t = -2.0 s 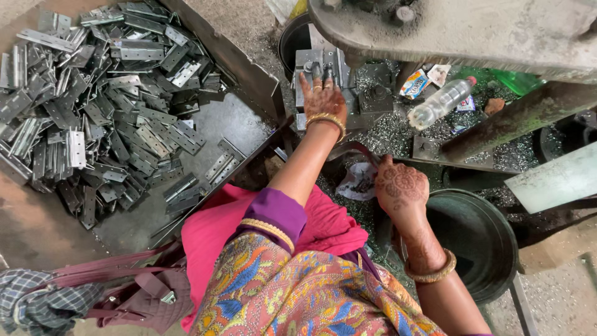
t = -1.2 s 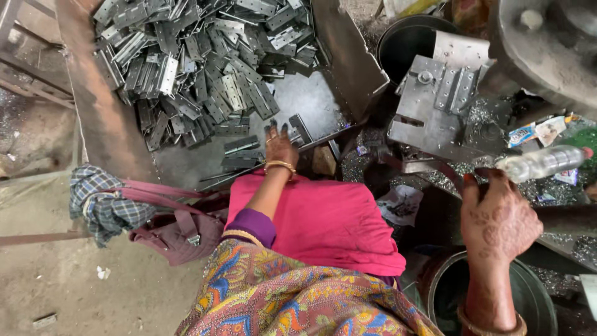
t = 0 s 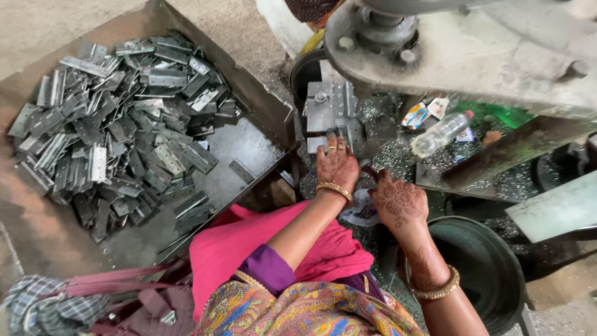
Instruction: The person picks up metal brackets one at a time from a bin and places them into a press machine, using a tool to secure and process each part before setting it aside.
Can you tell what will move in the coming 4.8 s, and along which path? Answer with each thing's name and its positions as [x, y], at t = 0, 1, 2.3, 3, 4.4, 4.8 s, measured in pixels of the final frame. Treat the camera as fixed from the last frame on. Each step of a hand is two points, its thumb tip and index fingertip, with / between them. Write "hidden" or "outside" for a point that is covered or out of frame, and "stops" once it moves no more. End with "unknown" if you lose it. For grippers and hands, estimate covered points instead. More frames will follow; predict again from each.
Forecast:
curved metal press lever: [369, 171] [374, 188] [375, 185] [369, 176] [373, 181] [374, 183]
perforated steel hinge: [343, 133] [346, 118] [340, 92] [341, 93] [341, 115] [341, 104]
left hand: [351, 155]/[346, 148] [346, 140]/[342, 134] [345, 116]/[341, 106] [344, 123]/[339, 111] [347, 140]/[343, 134] [344, 130]/[340, 129]
right hand: [371, 193]/[386, 180] [383, 223]/[395, 211] [384, 218]/[398, 205] [390, 205]/[393, 198] [386, 207]/[397, 201] [383, 214]/[396, 209]

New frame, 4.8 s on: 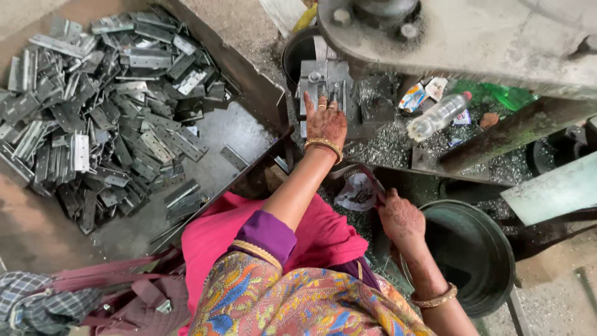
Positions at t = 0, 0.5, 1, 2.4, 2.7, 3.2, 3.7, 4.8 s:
curved metal press lever: [369, 174] [367, 172] [366, 178] [350, 155] [351, 157] [364, 160] [363, 167] [369, 181]
perforated steel hinge: [234, 158] [234, 158] [234, 158] hidden [242, 137] [343, 121] [336, 107] [332, 86]
left hand: [339, 121]/[335, 120] [339, 118]/[336, 109] [330, 127]/[325, 106] [257, 157]/[257, 151] [243, 148]/[232, 132] [344, 156]/[350, 142] [340, 129]/[333, 120] [333, 110]/[330, 100]
right hand: [379, 204]/[392, 199] [379, 196]/[389, 192] [379, 209]/[393, 198] [370, 157]/[379, 156] [364, 157]/[376, 153] [371, 173]/[385, 162] [372, 191]/[387, 186] [370, 211]/[383, 206]

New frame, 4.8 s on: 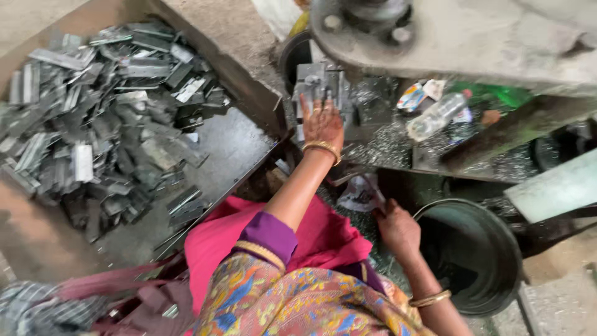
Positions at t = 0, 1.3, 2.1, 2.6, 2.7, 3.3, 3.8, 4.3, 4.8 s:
curved metal press lever: [370, 181] [362, 169] [365, 165] [366, 172] [367, 183] [369, 185] [368, 182] [358, 178] [353, 166]
perforated steel hinge: [330, 89] [342, 127] [336, 115] [334, 113] [332, 110] [333, 106] [330, 97] [320, 89] [327, 100]
left hand: [333, 112]/[329, 103] [344, 156]/[338, 144] [345, 133]/[339, 123] [340, 136]/[336, 127] [337, 129]/[332, 121] [337, 133]/[335, 127] [335, 118]/[330, 111] [323, 120]/[319, 103] [215, 168]/[193, 165]
right hand: [373, 210]/[386, 205] [371, 178]/[382, 167] [369, 182]/[384, 172] [377, 202]/[392, 198] [374, 209]/[389, 201] [371, 206]/[387, 204] [370, 207]/[388, 196] [366, 205]/[385, 193] [378, 165]/[392, 162]

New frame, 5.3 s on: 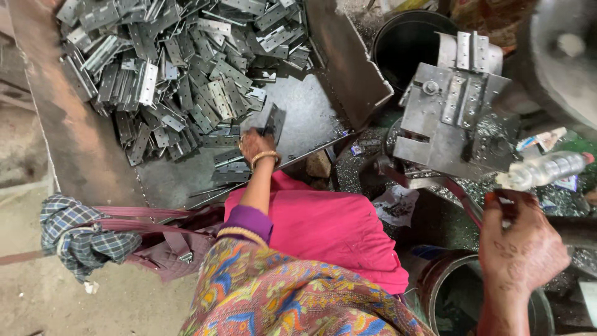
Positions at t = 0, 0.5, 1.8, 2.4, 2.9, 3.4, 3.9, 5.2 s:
curved metal press lever: [453, 187] [458, 196] [446, 196] [447, 201] [448, 201] [473, 204] [477, 200] [448, 200]
perforated steel hinge: [267, 122] [499, 173] [497, 106] [489, 101] [487, 91] [484, 151] [485, 137] [478, 106]
left hand: [266, 135]/[258, 131] [445, 173]/[445, 164] [442, 130]/[434, 122] [452, 117]/[444, 103] [450, 115]/[442, 101] [433, 171]/[437, 146] [450, 139]/[446, 128] [448, 125]/[444, 110]
right hand: [491, 199]/[502, 197] [470, 210]/[486, 206] [445, 225]/[466, 228] [446, 231]/[473, 224] [446, 232]/[472, 221] [494, 212]/[513, 206] [496, 211]/[511, 205] [447, 229]/[474, 228]

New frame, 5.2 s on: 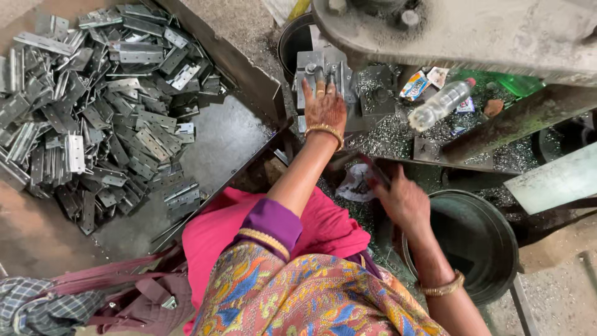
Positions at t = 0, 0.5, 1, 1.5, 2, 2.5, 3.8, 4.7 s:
perforated steel hinge: [334, 79] [333, 73] [329, 68] [338, 84] [338, 84] [338, 84] [338, 84] hidden
perforated steel hinge: [180, 190] [180, 190] [180, 190] [180, 190] [187, 186] [229, 161] stops
perforated steel hinge: [184, 203] [184, 203] [184, 203] [184, 203] [192, 200] [198, 198] [332, 104] [328, 86]
left hand: [339, 102]/[336, 92] [339, 103]/[333, 96] [336, 98]/[331, 86] [301, 158]/[295, 139] [227, 184]/[192, 180] [208, 212]/[204, 193] [343, 119]/[336, 111] [336, 111]/[331, 104]
right hand: [373, 185]/[397, 177] [370, 184]/[390, 176] [371, 188]/[389, 178] [405, 170]/[409, 162] [410, 149]/[407, 151] [408, 150]/[406, 154] [372, 188]/[390, 174] [370, 184]/[391, 175]

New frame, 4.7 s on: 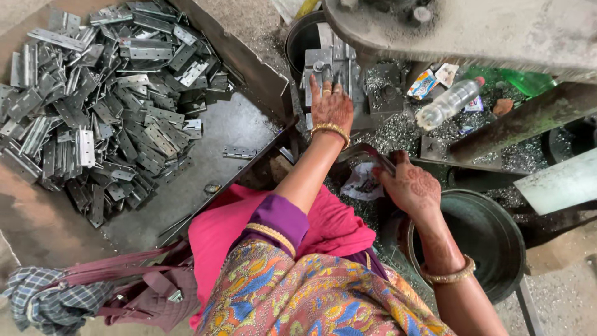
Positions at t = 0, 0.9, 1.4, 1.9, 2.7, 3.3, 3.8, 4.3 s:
curved metal press lever: [371, 151] [367, 152] [367, 151] [371, 164] [372, 148] [374, 160] stops
perforated steel hinge: [340, 77] [332, 66] [335, 67] [336, 66] [352, 97] [344, 90] [340, 92] [341, 85]
left hand: [344, 104]/[339, 97] [341, 91]/[336, 83] [343, 96]/[338, 88] [342, 91]/[338, 81] [348, 108]/[343, 99] [344, 112]/[341, 107] [345, 122]/[340, 119] [345, 112]/[340, 108]
right hand: [379, 178]/[400, 169] [374, 179]/[396, 163] [373, 176]/[397, 165] [379, 191]/[397, 179] [384, 157]/[396, 143] [379, 182]/[395, 176] [378, 187]/[393, 180] [379, 190]/[395, 182]

